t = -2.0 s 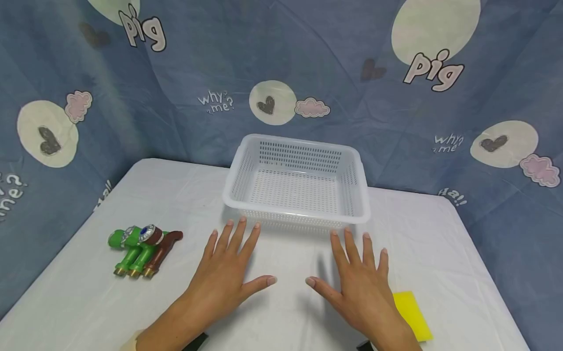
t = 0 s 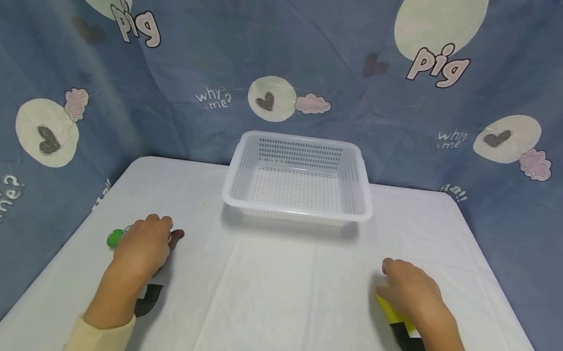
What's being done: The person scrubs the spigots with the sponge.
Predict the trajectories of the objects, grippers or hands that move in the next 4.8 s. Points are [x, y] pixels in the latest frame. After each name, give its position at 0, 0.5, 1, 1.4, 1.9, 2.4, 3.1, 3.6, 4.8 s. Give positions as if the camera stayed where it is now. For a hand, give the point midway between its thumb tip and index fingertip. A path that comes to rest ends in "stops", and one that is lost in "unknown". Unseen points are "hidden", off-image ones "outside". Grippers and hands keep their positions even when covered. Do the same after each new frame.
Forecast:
brown spigot: [172, 240] [221, 254] [285, 274] [281, 272] [285, 258] [289, 263] stops
yellow sponge: [392, 311] [347, 283] [306, 278] [305, 276] [316, 267] [322, 264] [329, 258] [315, 269] [324, 264]
left hand: [164, 235] [211, 247] [274, 271] [277, 267] [266, 254] stops
right hand: [371, 282] [327, 266] [296, 278] [289, 277] [305, 265] [309, 262] [318, 258] [302, 268] [310, 262]

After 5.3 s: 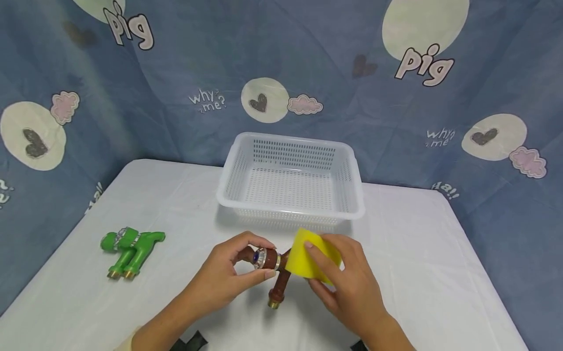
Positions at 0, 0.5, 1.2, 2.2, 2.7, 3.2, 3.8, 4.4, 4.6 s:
yellow sponge: [312, 256] [307, 263] [315, 258] [320, 254] [304, 271] [318, 253] [319, 254] [313, 264] [322, 256]
left hand: [266, 259] [271, 264] [270, 264] [267, 262] [269, 268] [268, 269] [264, 272] [267, 269] [269, 271]
right hand: [299, 259] [295, 265] [301, 259] [306, 255] [290, 273] [304, 253] [304, 256] [299, 264] [306, 258]

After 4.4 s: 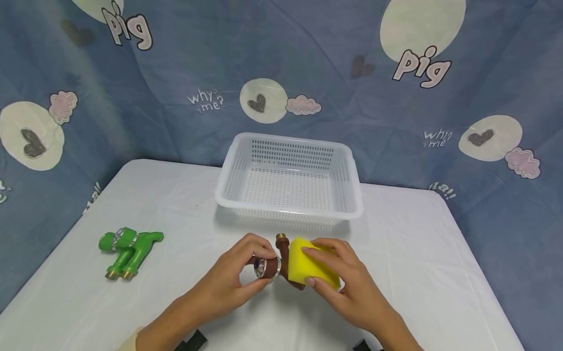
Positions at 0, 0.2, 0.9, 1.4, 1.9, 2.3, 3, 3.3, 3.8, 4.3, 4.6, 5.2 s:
yellow sponge: [311, 264] [320, 256] [319, 257] [318, 259] [318, 260] [318, 261] [313, 263] [315, 260] [312, 262] [315, 259] stops
left hand: [266, 269] [267, 270] [266, 264] [266, 262] [266, 261] [267, 263] [263, 258] [263, 257] [265, 260] [264, 259] [265, 261] [266, 263]

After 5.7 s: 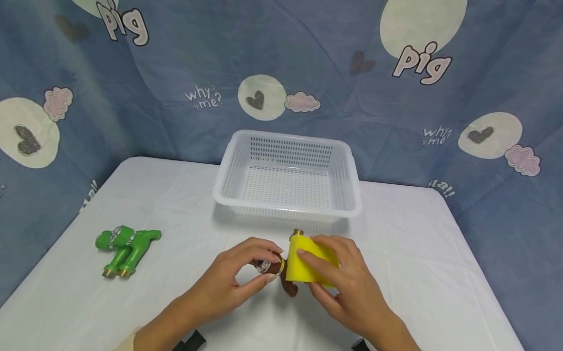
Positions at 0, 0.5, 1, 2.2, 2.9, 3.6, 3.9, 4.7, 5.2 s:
yellow sponge: [310, 260] [312, 259] [308, 263] [309, 259] [309, 259] [309, 258] [318, 251] [312, 252] [311, 253]
right hand: [294, 265] [299, 261] [294, 268] [297, 262] [295, 264] [297, 262] [304, 253] stops

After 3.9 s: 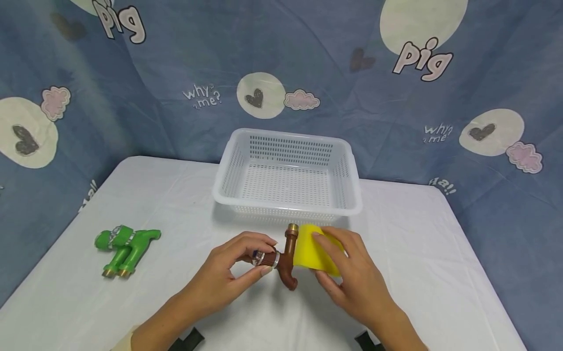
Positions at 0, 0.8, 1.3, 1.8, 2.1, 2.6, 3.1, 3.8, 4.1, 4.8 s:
yellow sponge: [318, 250] [312, 251] [311, 252] [312, 252] [315, 250] [318, 247] [317, 249] [314, 250] [315, 251] [308, 258]
right hand: [304, 252] [301, 255] [302, 255] [300, 254] [304, 252] [308, 247] [306, 250] [304, 254] [304, 254] [303, 266]

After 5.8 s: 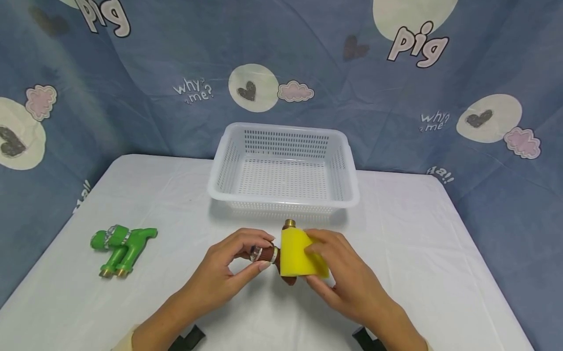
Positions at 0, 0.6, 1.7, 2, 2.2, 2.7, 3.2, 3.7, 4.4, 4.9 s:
yellow sponge: [304, 253] [308, 247] [307, 249] [299, 261] [299, 262] [310, 245] [303, 253] [314, 242] [310, 248] [310, 248]
right hand: [297, 263] [301, 258] [301, 259] [295, 267] [293, 270] [304, 255] [296, 258] [306, 247] [307, 257] [308, 258]

